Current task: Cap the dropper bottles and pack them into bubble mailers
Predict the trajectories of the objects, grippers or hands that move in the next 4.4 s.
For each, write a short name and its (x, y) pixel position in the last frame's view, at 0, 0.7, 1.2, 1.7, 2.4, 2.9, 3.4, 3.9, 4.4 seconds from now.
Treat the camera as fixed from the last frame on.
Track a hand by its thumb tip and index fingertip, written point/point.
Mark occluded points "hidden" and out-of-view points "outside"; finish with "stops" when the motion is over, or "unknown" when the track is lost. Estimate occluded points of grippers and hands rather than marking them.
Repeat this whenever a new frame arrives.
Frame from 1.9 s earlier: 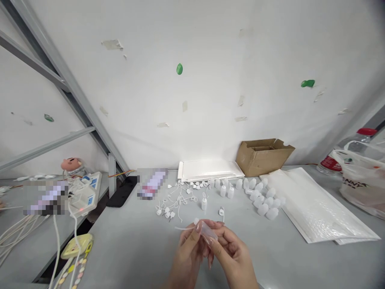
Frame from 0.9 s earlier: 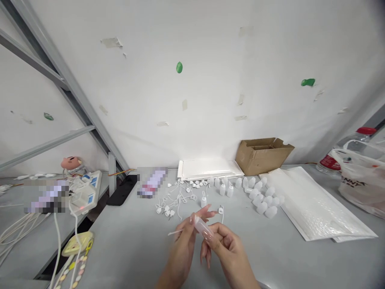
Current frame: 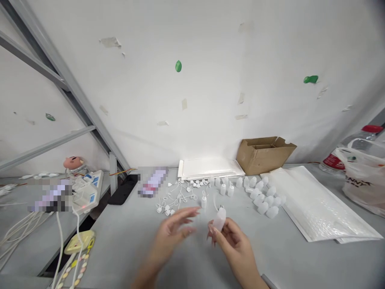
translucent dropper bottle: (220, 220) (208, 221) (209, 221) (204, 226) (207, 228) (207, 226) (204, 228) (206, 232) (196, 232)
white cap tether strap: (215, 201) (197, 208) hidden hidden hidden (195, 233) (194, 242) (193, 252) hidden
white needle cap: (173, 211) (177, 211) (183, 208) (193, 217) (197, 220) (196, 220) (196, 221) (196, 224) (190, 221)
left hand: (194, 226)/(197, 211) (178, 210)/(178, 210) (183, 209)/(182, 208) (193, 218)/(191, 222) (193, 216)/(200, 225) (194, 216)/(199, 215) (192, 216)/(196, 211) (195, 220)/(199, 220) (188, 217)/(194, 219)
right hand: (210, 228)/(210, 232) (205, 229)/(201, 226) (211, 228)/(208, 222) (207, 234)/(203, 224) (208, 231)/(204, 234) (207, 228)/(203, 226) (209, 220)/(201, 236) (210, 218)/(207, 257) (203, 233)/(199, 246)

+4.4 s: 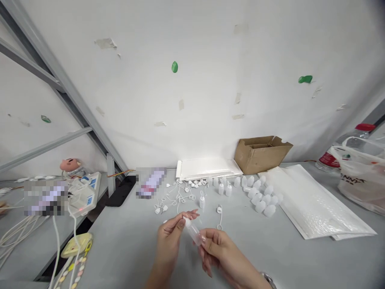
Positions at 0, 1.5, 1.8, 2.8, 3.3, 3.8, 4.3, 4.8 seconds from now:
translucent dropper bottle: (193, 232) (201, 229) (200, 230) (200, 231) (203, 231) (201, 231) (205, 235) (219, 201)
white needle cap: (187, 222) (193, 221) (192, 222) (194, 223) (195, 223) (195, 222) (202, 225) (220, 194)
left hand: (186, 217)/(192, 219) (182, 210)/(181, 204) (183, 210)/(183, 205) (187, 212)/(184, 207) (187, 210)/(191, 210) (191, 218)/(194, 213) (201, 226)/(201, 219) (199, 178)/(197, 165)
right hand: (200, 233)/(197, 246) (200, 231)/(202, 244) (200, 233)/(199, 244) (200, 238)/(201, 248) (204, 235)/(201, 246) (207, 228)/(202, 247) (203, 241)/(197, 241) (218, 201)/(221, 205)

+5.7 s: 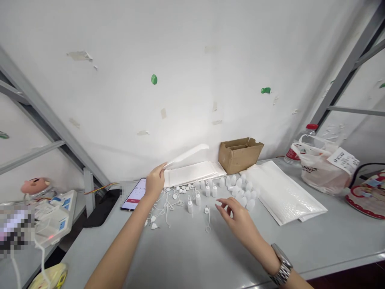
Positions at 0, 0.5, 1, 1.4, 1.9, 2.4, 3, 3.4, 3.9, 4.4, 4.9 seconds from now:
translucent dropper bottle: (198, 199) (198, 199) (199, 202) (204, 200) (237, 214) (207, 222) hidden hidden hidden hidden hidden
white needle cap: (198, 194) (198, 194) (209, 197) (222, 201) (249, 208) hidden hidden hidden hidden hidden hidden
white bubble mailer: (185, 156) (174, 270) (213, 279) (210, 282) (187, 262) (197, 262) (160, 259) (181, 253) (191, 258) stops
translucent dropper bottle: (208, 191) (208, 191) (208, 191) (208, 191) (208, 191) (208, 191) (208, 191) (203, 193) (187, 211) hidden hidden
left hand: (163, 170)/(168, 164) (123, 287)/(146, 260) outside/(208, 259) outside/(212, 257) (189, 251)/(188, 247) (201, 261)/(203, 265) (155, 241)/(157, 242) (183, 243)/(182, 241) (192, 253)/(193, 249) (186, 252)/(188, 250) (188, 251)/(188, 249)
right hand: (219, 205)/(216, 202) (221, 211)/(216, 216) (200, 195)/(197, 191) (207, 192)/(205, 196) (257, 202)/(252, 204) (212, 214)/(213, 225) (214, 182)/(214, 185) (214, 181)/(210, 185) (194, 204)/(191, 206) (196, 197)/(193, 198) (209, 179)/(208, 185)

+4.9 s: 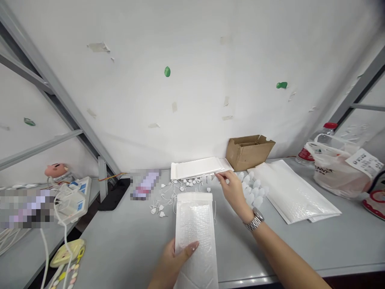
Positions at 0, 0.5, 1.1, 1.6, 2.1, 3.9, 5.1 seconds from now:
white bubble mailer: (197, 242) (203, 245) (206, 245) (201, 244) (194, 220) (297, 181) (297, 181)
translucent dropper bottle: (219, 184) (201, 201) (201, 205) hidden hidden hidden hidden
left hand: (196, 238)/(194, 237) (204, 249)/(202, 243) (193, 228)/(198, 236) (187, 225)/(192, 227) (198, 235)/(197, 223) (191, 230)/(193, 219) (177, 197)/(175, 200)
right hand: (218, 173)/(216, 179) (205, 189)/(208, 201) (199, 194)/(200, 198) (193, 213)/(201, 222) (208, 249)/(197, 217) (333, 204)/(312, 201) (256, 201)/(256, 200)

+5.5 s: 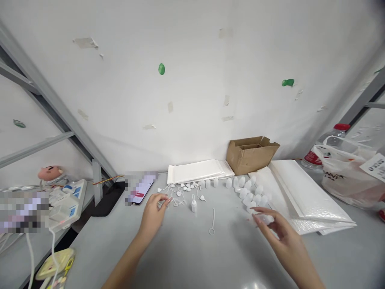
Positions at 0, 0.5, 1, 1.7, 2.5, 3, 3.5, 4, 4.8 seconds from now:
translucent dropper bottle: (255, 219) (199, 230) (195, 233) (197, 237) (195, 237) (195, 234) (196, 240) (196, 237) (193, 233)
white cap tether strap: (170, 201) (174, 232) hidden hidden hidden (183, 247) (197, 252) (195, 252) (199, 214)
left hand: (169, 199)/(169, 203) (173, 213)/(175, 209) (188, 221)/(193, 221) (192, 224)/(199, 221) (188, 223)/(197, 223) (185, 221)/(195, 222) (194, 224)/(203, 230) (192, 223)/(200, 227) (184, 217)/(196, 216)
right hand: (254, 220)/(255, 217) (199, 237)/(194, 231) (195, 239)/(193, 235) (198, 242)/(194, 232) (194, 245)/(195, 245) (200, 231)/(194, 244) (197, 244)/(195, 252) (194, 245)/(194, 240) (199, 232)/(193, 242)

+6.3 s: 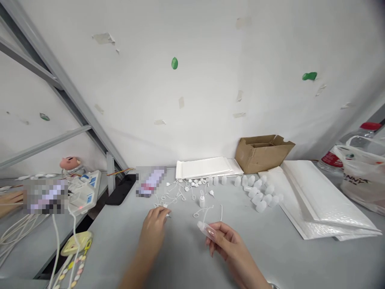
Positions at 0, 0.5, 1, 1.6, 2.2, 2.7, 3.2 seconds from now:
translucent dropper bottle: (206, 230) (208, 228) (207, 233) (210, 231) (211, 235) (210, 234) (212, 237)
white cap tether strap: (206, 213) (209, 211) (210, 220) (210, 215) (204, 213) (200, 212) hidden
white needle cap: (167, 214) (167, 216) (196, 221) (196, 220) (202, 230) (200, 227) (203, 234)
left hand: (162, 217)/(172, 212) (166, 216)/(173, 212) (193, 219)/(195, 213) (193, 216)/(193, 212) (201, 225)/(200, 225) (199, 223)/(198, 222) (201, 231)/(200, 231)
right hand: (210, 226)/(207, 233) (211, 225)/(208, 232) (205, 236)/(206, 231) (207, 232)/(206, 229) (215, 220)/(213, 242) (207, 237)/(207, 234) (214, 230)/(211, 245)

